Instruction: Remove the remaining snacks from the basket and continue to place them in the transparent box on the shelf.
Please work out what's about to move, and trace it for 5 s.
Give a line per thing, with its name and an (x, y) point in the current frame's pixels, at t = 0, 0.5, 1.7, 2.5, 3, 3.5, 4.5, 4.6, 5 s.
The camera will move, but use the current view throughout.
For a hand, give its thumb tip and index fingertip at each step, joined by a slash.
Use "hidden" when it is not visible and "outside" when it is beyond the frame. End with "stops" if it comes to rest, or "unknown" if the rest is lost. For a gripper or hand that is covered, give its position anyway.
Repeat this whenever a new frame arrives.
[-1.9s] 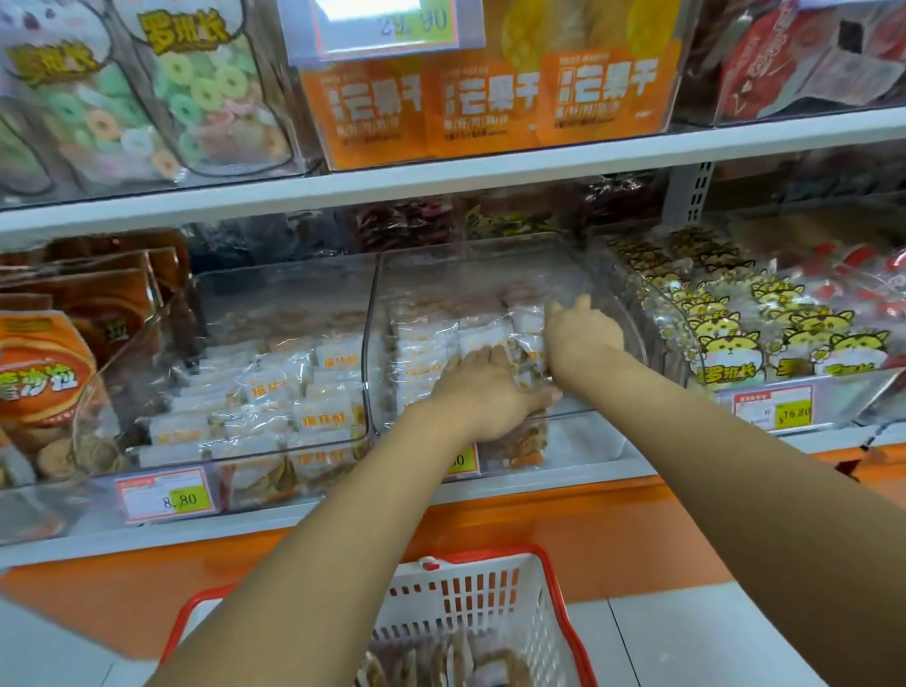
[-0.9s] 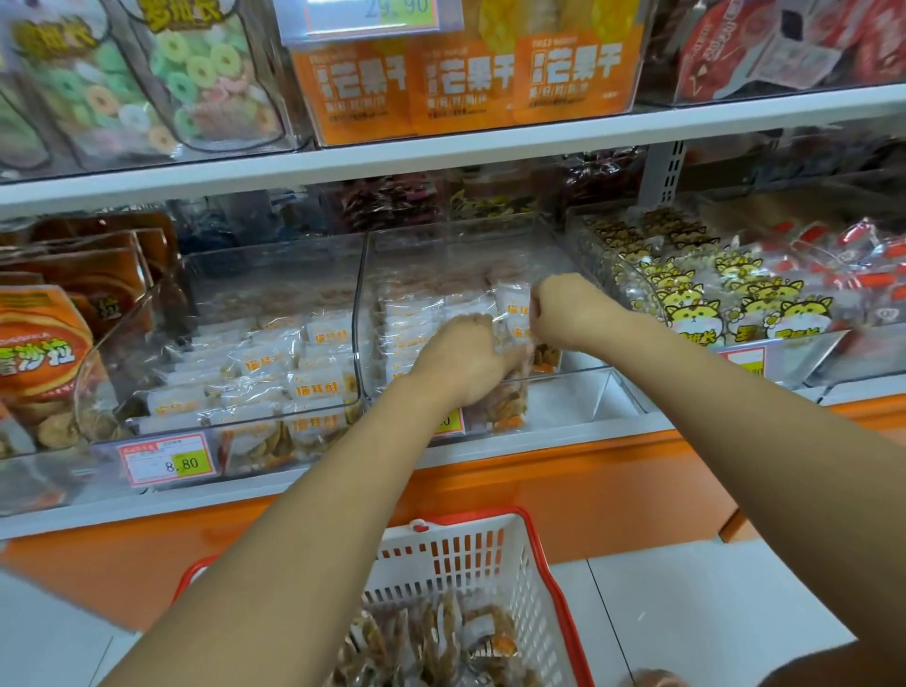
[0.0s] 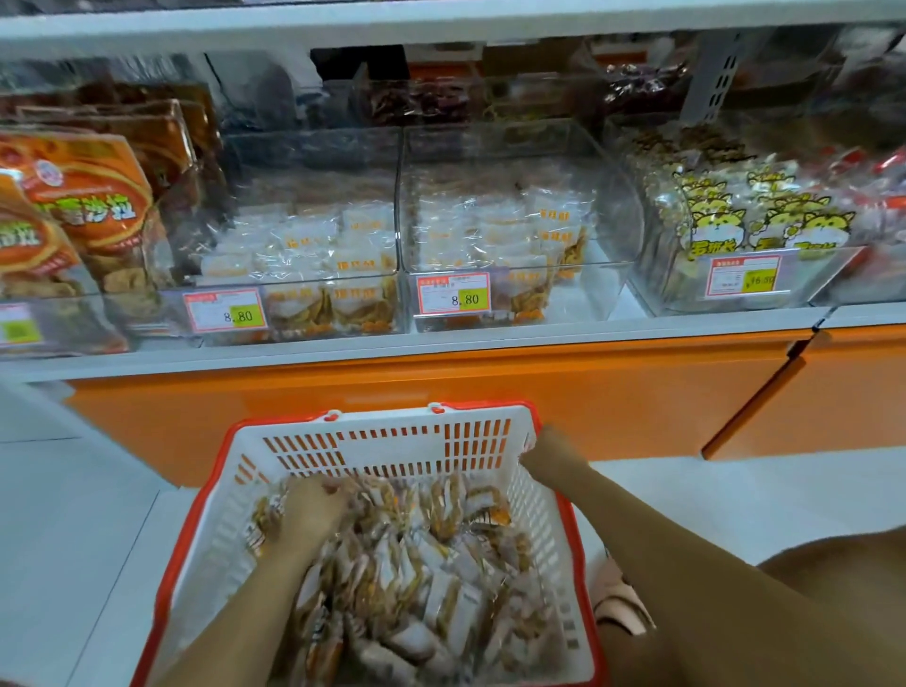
small clear snack packet with white and orange label: hidden (378, 497) (458, 401) (592, 224) (566, 254) (554, 264) (561, 257) stops
left hand: (345, 486)/(345, 508) (377, 483)/(375, 501) (428, 396)/(438, 382) (545, 230)/(533, 201) (531, 248)/(505, 258) (532, 249)/(511, 259) (542, 232)/(521, 237) (541, 255)/(514, 281) (482, 485)/(474, 498)
right hand: (525, 456)/(521, 461) (527, 443)/(529, 433) (459, 396)/(496, 381) (588, 197)/(598, 183) (561, 255)/(564, 235) (572, 276)/(582, 278) (571, 228)/(595, 242) (557, 266)/(599, 278) (538, 462)/(547, 470)

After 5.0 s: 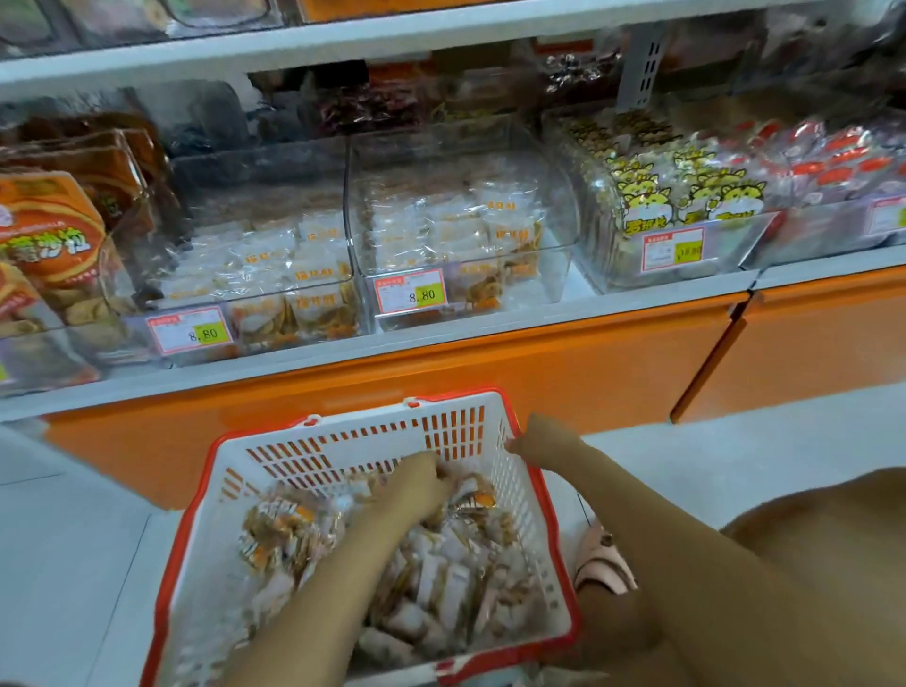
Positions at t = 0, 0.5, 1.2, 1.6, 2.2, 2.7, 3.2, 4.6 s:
small clear snack packet with white and orange label: hidden hidden (462, 468) (446, 382) (549, 164) (523, 233) (517, 260) (522, 263)
left hand: (460, 472)/(453, 485) (487, 556)/(463, 561) (428, 457)/(442, 460) (393, 385)/(417, 373) (485, 215)/(490, 212) (467, 247)/(479, 245) (465, 247)/(477, 246) (418, 544)/(415, 564)
right hand: (510, 444)/(520, 451) (529, 462)/(524, 466) (473, 409)/(482, 430) (446, 330)/(439, 356) (544, 184)/(560, 159) (520, 246)/(522, 216) (530, 229)/(518, 216) (537, 467)/(523, 472)

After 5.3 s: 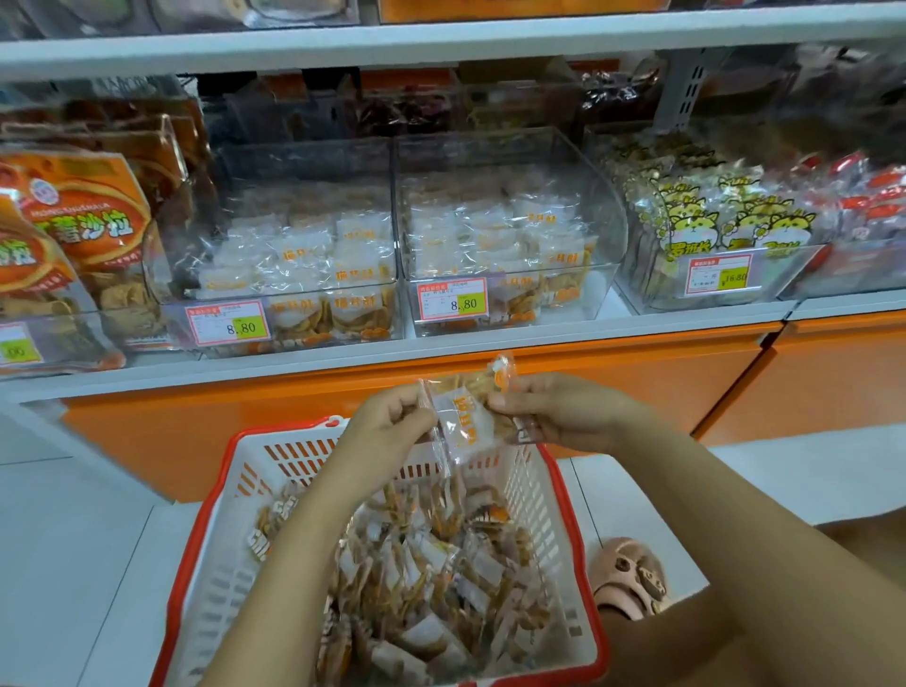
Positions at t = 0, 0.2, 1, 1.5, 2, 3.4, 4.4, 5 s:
small clear snack packet with white and orange label: (478, 411) (499, 360) (586, 183) (566, 211) (558, 260) (571, 283) stops
left hand: (441, 411)/(437, 428) (447, 372)/(459, 387) (532, 202)/(539, 209) (505, 261)/(496, 258) (503, 256)/(492, 260) (530, 229)/(538, 227) (459, 344)/(433, 376) (472, 547)/(443, 522)
right hand: (491, 403)/(475, 409) (515, 366)/(510, 362) (587, 196)/(590, 170) (572, 216)/(574, 187) (581, 237)/(569, 243) (555, 211)/(547, 202) (516, 326)/(548, 336) (550, 473)/(555, 448)

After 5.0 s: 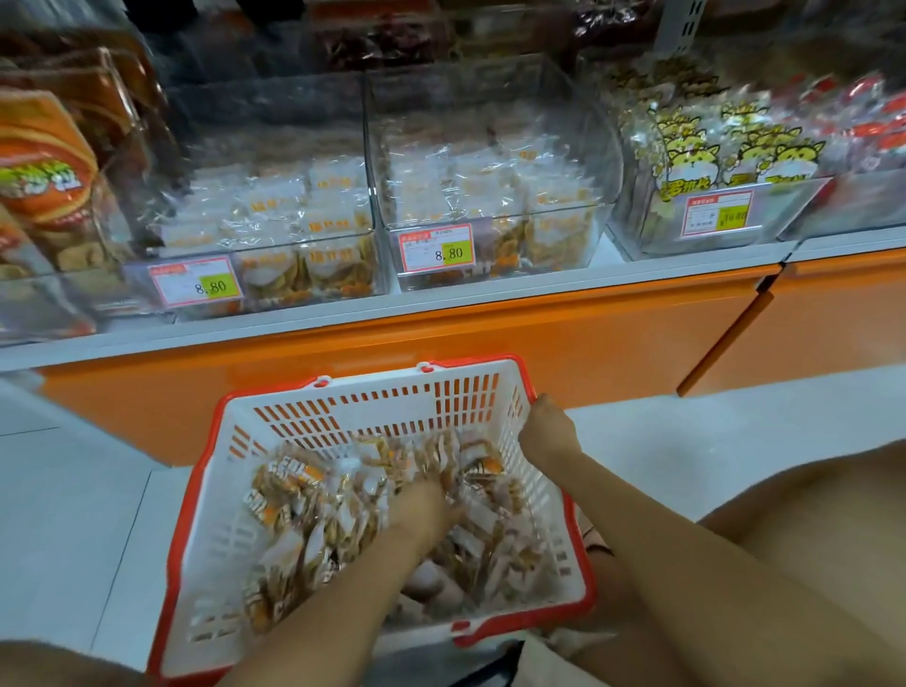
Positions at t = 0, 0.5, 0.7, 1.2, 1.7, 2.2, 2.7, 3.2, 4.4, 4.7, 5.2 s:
small clear snack packet with white and orange label: hidden (431, 468) (423, 391) (262, 239) (208, 115) (211, 93) (212, 90) (192, 95) stops
small clear snack packet with white and orange label: hidden hidden hidden hidden hidden hidden hidden hidden hidden (258, 457) (171, 365)
left hand: (465, 501)/(436, 479) (418, 443)/(419, 452) (391, 376)/(384, 381) (201, 239)/(200, 255) (122, 202)/(122, 181) (109, 201)/(107, 225) (107, 203)/(105, 223) (103, 243)/(92, 242) (175, 510)/(158, 530) (224, 446)/(218, 481) (176, 373)/(168, 390)
right hand: (540, 428)/(546, 403) (515, 411)/(526, 391) (445, 341)/(454, 338) (306, 215)/(299, 262) (213, 155)/(231, 167) (204, 107)/(235, 114) (213, 107)/(252, 112) (167, 126)/(195, 137) (318, 463)/(313, 468) (291, 431)/(295, 431) (184, 406)/(191, 306)

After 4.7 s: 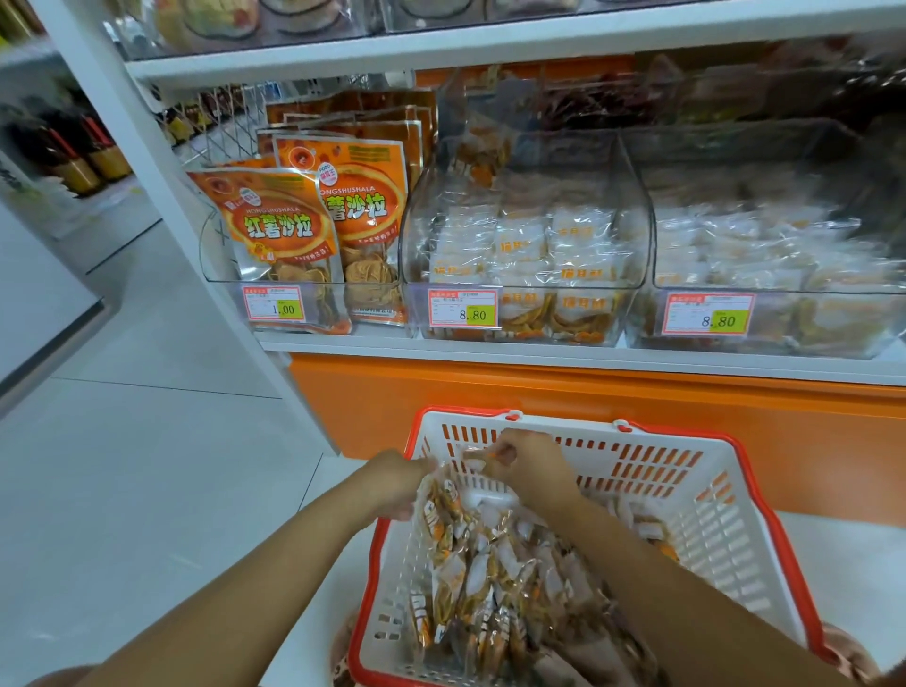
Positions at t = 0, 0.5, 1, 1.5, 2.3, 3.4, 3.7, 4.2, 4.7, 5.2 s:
small clear snack packet with white and orange label: (456, 475) (465, 383) (510, 177) (491, 145) (479, 142) stops
small clear snack packet with white and orange label: hidden hidden hidden hidden hidden hidden hidden hidden (453, 486) (444, 411)
left hand: (438, 457)/(426, 489) (471, 391)/(449, 403) (428, 227)/(407, 228) (413, 245)/(405, 244) (414, 242)/(401, 243) (406, 238)/(406, 242) (432, 353)/(424, 388) (382, 499)/(380, 514) (403, 497)/(386, 503) (430, 387)/(449, 398)
right hand: (488, 457)/(489, 458) (502, 429)/(504, 335) (499, 187)/(526, 198) (486, 139)/(496, 159) (467, 157)/(493, 140) (475, 159)/(478, 160) (493, 310)/(471, 305) (462, 486)/(469, 496) (464, 475)/(473, 494) (486, 447)/(455, 409)

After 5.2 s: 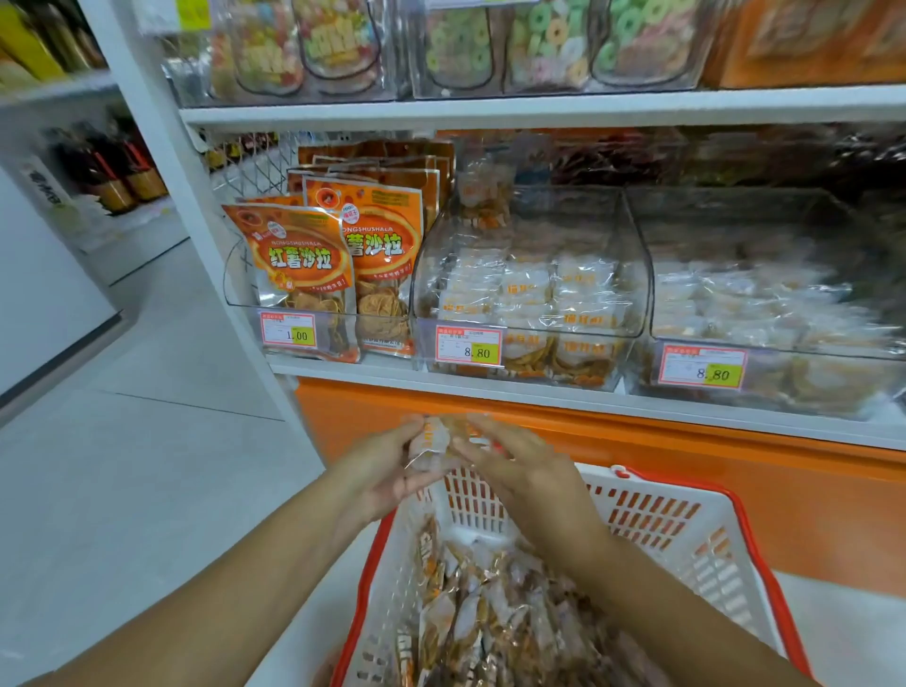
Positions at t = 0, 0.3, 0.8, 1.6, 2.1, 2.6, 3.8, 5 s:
small clear snack packet with white and orange label: (442, 443) (471, 371) (469, 306) (486, 196) (477, 198) stops
small clear snack packet with white and orange label: hidden hidden hidden hidden hidden hidden (455, 529) (492, 374)
left hand: (429, 419)/(448, 432) (420, 320)/(453, 356) (438, 233)/(403, 309) (418, 288)/(411, 311) (416, 295)/(415, 303) (397, 383)/(393, 416) (379, 536)/(377, 541) (490, 326)/(489, 323)
right hand: (481, 483)/(453, 442) (511, 354)/(506, 329) (507, 267)/(489, 291) (497, 189)/(501, 206) (498, 207)/(498, 217) (464, 359)/(478, 401) (449, 528)/(439, 527) (512, 360)/(505, 353)

